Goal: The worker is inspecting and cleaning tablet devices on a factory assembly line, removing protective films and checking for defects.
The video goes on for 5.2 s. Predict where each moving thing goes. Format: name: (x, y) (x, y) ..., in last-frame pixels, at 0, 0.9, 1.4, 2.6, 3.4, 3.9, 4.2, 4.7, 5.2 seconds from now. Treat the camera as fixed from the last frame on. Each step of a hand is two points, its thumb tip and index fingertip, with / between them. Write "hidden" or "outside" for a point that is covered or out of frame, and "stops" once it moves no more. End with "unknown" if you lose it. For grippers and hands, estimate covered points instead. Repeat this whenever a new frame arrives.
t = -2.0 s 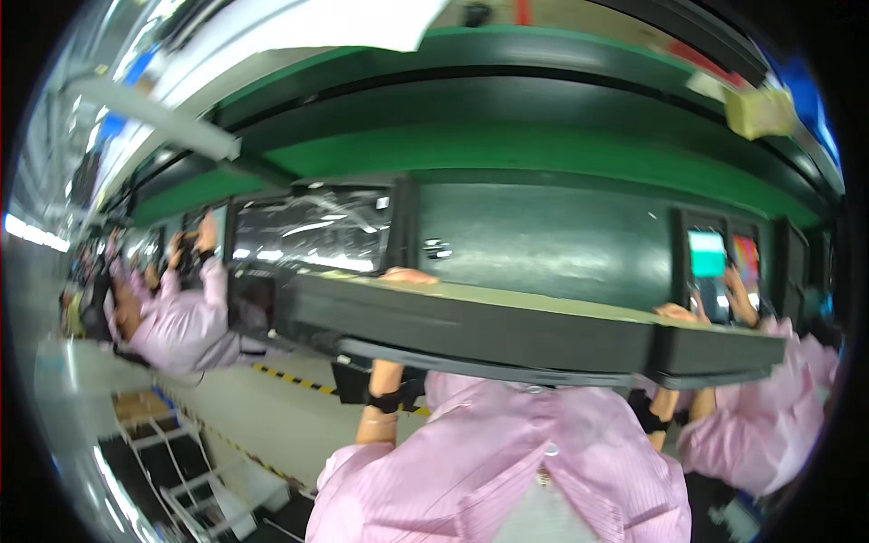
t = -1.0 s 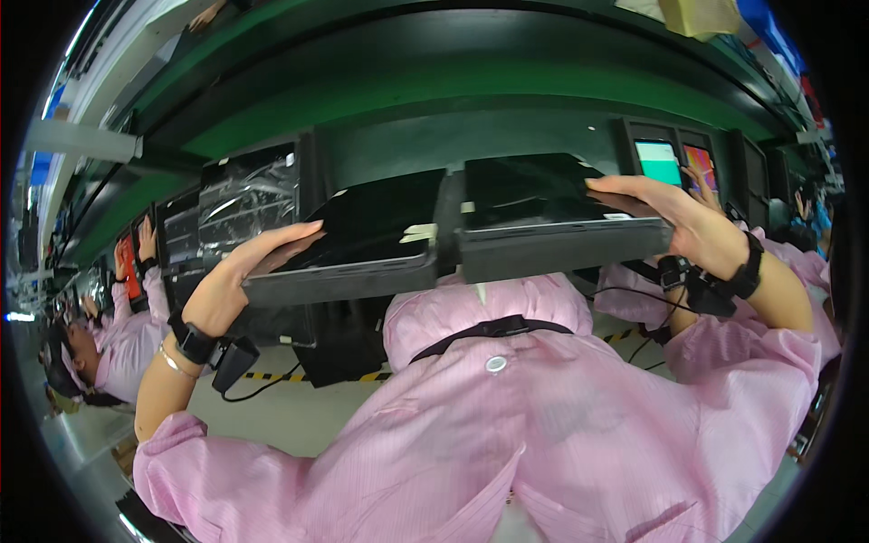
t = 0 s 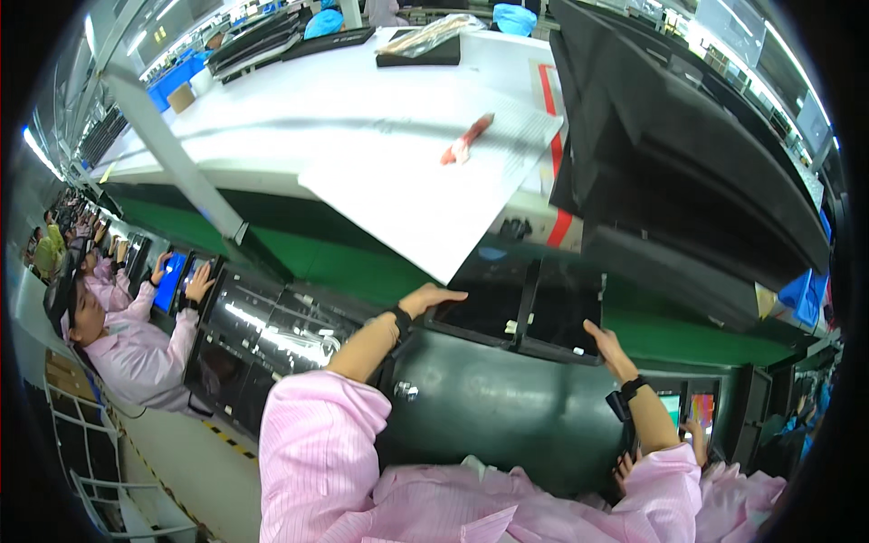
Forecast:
black tablet with protective film: (486, 292) (492, 375) (471, 374) (482, 377) (482, 377) (518, 310) (530, 277) (479, 321) (479, 321)
black tablet with protective film: (566, 310) (568, 386) (560, 385) (560, 391) (566, 390) (590, 329) (596, 296) (564, 331) (564, 331)
black foam tray: (528, 301) (534, 386) (534, 386) (534, 386) (534, 386) (559, 323) (566, 289) (523, 330) (523, 330)
left hand: (466, 296)/(453, 306) (510, 371)/(497, 341) (529, 344)/(521, 322) (467, 411)/(467, 394) (434, 436)/(416, 417) (484, 374)/(462, 355) (446, 443)/(449, 433) (389, 487)/(386, 479) (376, 493)/(373, 483)
right hand: (588, 325)/(586, 333) (590, 392)/(611, 383) (586, 369)/(610, 364) (587, 364)/(607, 357) (579, 396)/(608, 383) (548, 368)/(562, 348) (564, 330)/(576, 309) (409, 381)/(410, 375) (418, 386)/(413, 383)

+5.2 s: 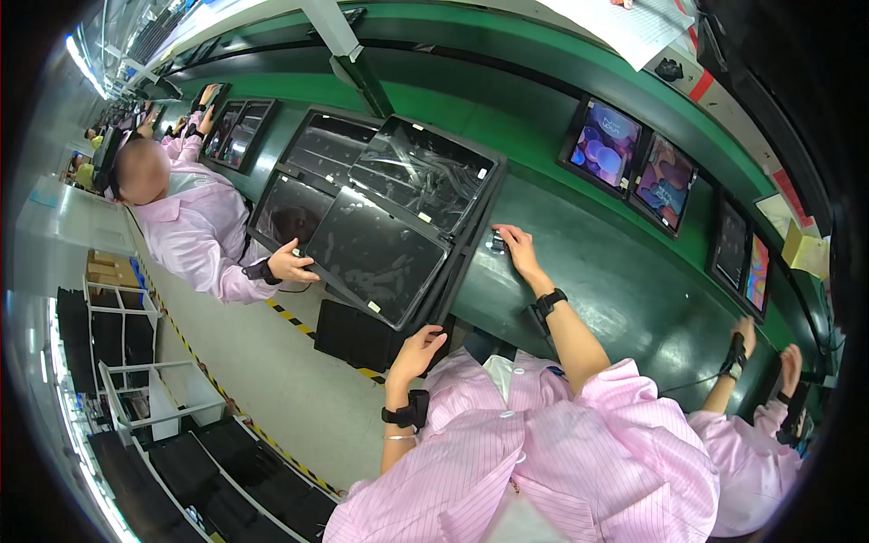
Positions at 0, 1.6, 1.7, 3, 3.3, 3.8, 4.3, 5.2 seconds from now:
black tablet with protective film: (376, 255) (393, 272) (397, 274) (583, 335) (584, 336) stops
black tablet with protective film: (424, 174) (437, 182) (439, 185) (648, 360) stops
black foam tray: (401, 213) (417, 222) (419, 225) (620, 349) (624, 341) stops
left hand: (444, 338)/(441, 329) (408, 327)/(408, 322) (408, 330)/(408, 325) (541, 360)/(531, 344) (560, 385)/(570, 359) unknown
right hand: (501, 231)/(495, 229) (510, 169)/(513, 180) (510, 171)/(514, 181) (648, 414)/(648, 411) (675, 398)/(669, 394) unknown

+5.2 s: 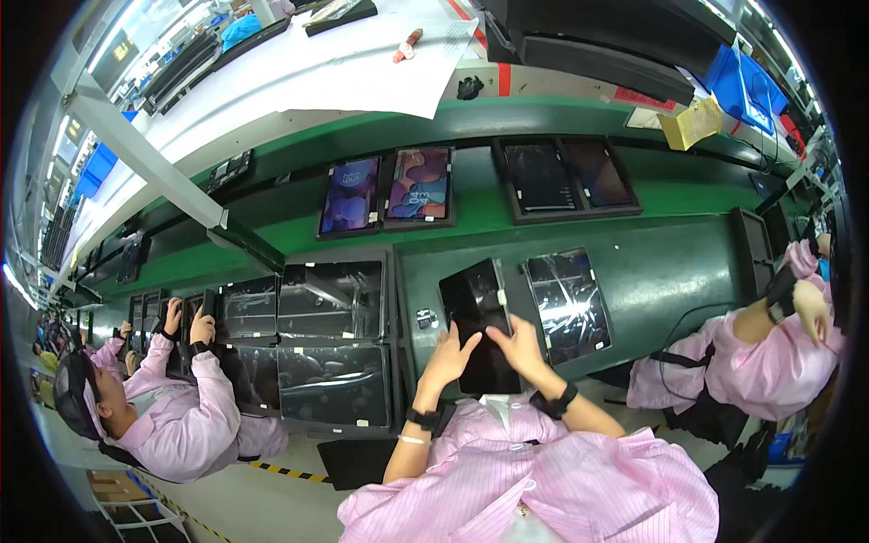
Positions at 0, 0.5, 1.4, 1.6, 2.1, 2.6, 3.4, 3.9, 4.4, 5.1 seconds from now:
black tablet with protective film: (479, 323) (488, 322) (518, 367) (524, 330) (552, 316) (551, 326) (531, 330) (541, 344) (518, 361) (583, 380)
left hand: (477, 337)/(447, 320) (480, 273)/(480, 247) (515, 379)/(505, 363) (489, 347)/(489, 333) (530, 439)/(491, 359) (483, 473)/(455, 427) (450, 447)/(442, 376) (454, 491)/(441, 433) (400, 353)/(415, 327) (516, 393)/(523, 409)
right hand: (491, 329)/(497, 323) (501, 345)/(506, 328) (574, 342)/(575, 311) (614, 277)/(651, 250) (585, 282)/(570, 276) (614, 289)/(596, 272) (587, 286)/(572, 280) (606, 301)/(591, 281) (598, 322)/(582, 315) (555, 256)/(554, 317)

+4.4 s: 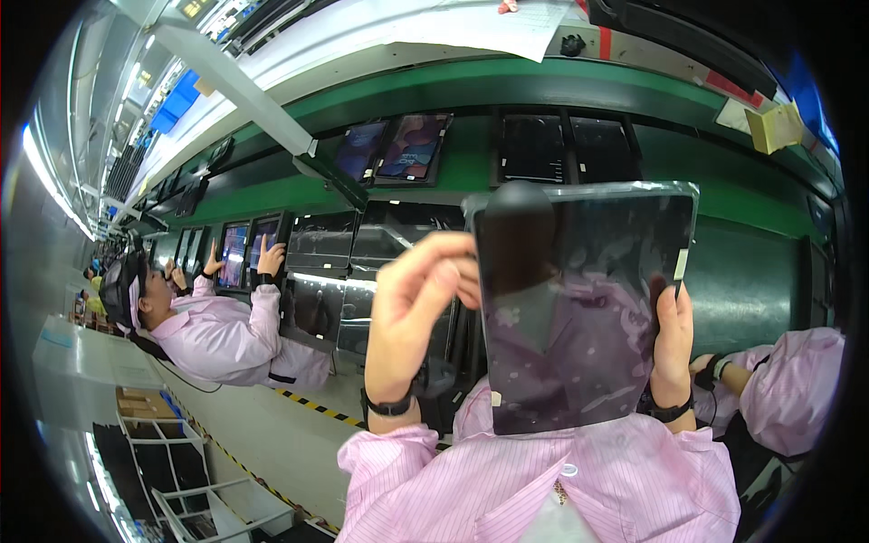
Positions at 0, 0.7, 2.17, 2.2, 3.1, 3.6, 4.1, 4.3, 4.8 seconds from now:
black tablet with protective film: (577, 305) (638, 345) (666, 369) (668, 370) (664, 319) (647, 314) (594, 345) (577, 346) (564, 319)
left hand: (462, 264)/(480, 245) (569, 338)/(572, 359) (503, 352)/(507, 371) (504, 351)/(508, 371) (537, 293)/(548, 318) (577, 380)/(598, 382) (611, 252)/(606, 289) (607, 274)/(598, 305) (545, 294)/(555, 252)
right hand: (661, 287)/(646, 279) (627, 213)/(619, 274) (684, 199)/(669, 267) (682, 197)/(666, 264) (652, 194)/(649, 244) (674, 200)/(649, 240) (632, 222)/(613, 268) (621, 226)/(604, 269) (635, 226)/(613, 262)

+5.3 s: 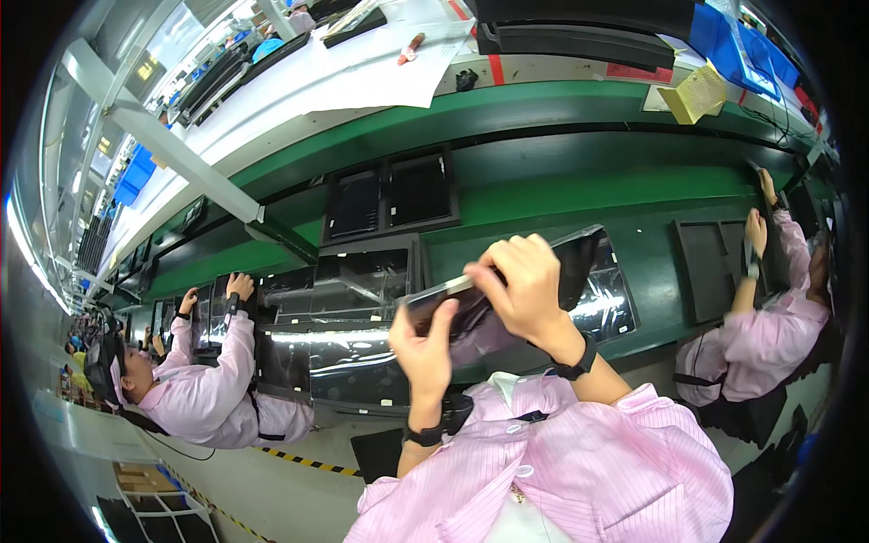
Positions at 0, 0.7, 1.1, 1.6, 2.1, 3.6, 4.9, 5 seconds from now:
black tablet with protective film: (496, 301) (421, 272) (417, 319) (475, 319) (427, 358) (502, 302) (473, 298) (460, 316)
left hand: (451, 300)/(437, 293) (270, 286)/(312, 284) (261, 249)/(312, 261) (315, 212)/(374, 246) (281, 246)/(330, 274) (350, 174)/(410, 217) (381, 274)/(389, 281) (353, 280)/(373, 290)
right hand: (471, 272)/(488, 269) (545, 266)/(553, 252) (501, 260)/(497, 268) (469, 223)/(470, 229) (429, 221)/(433, 226) (445, 224)/(444, 227) (466, 211)/(475, 214) (485, 197)/(488, 202)

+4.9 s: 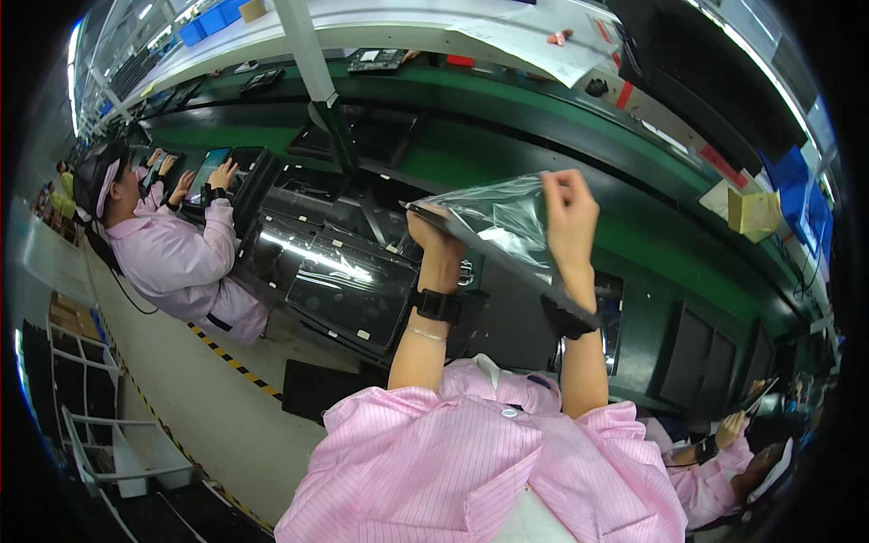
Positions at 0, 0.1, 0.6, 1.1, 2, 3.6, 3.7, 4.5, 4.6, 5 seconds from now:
black tablet with protective film: (502, 265) (491, 272) (477, 308) (454, 278) (440, 288) (531, 315) (532, 313) (540, 298) (540, 288) (519, 301)
left hand: (419, 205)/(427, 214) (397, 195)/(413, 213) (378, 178)/(411, 206) (355, 215)/(380, 219) (388, 230)/(408, 237) (423, 327)/(438, 306) (422, 327)/(437, 306) (433, 297)/(449, 291) (437, 286)/(454, 281) (489, 316)/(488, 313)
right hand: (544, 183)/(547, 191) (575, 178)/(573, 183) (538, 388)/(536, 353) (573, 319)/(561, 278) (546, 351)/(538, 318) (636, 269)/(635, 228) (637, 271)/(636, 230) (632, 257)/(630, 225) (628, 253)/(628, 223) (548, 285)/(569, 258)

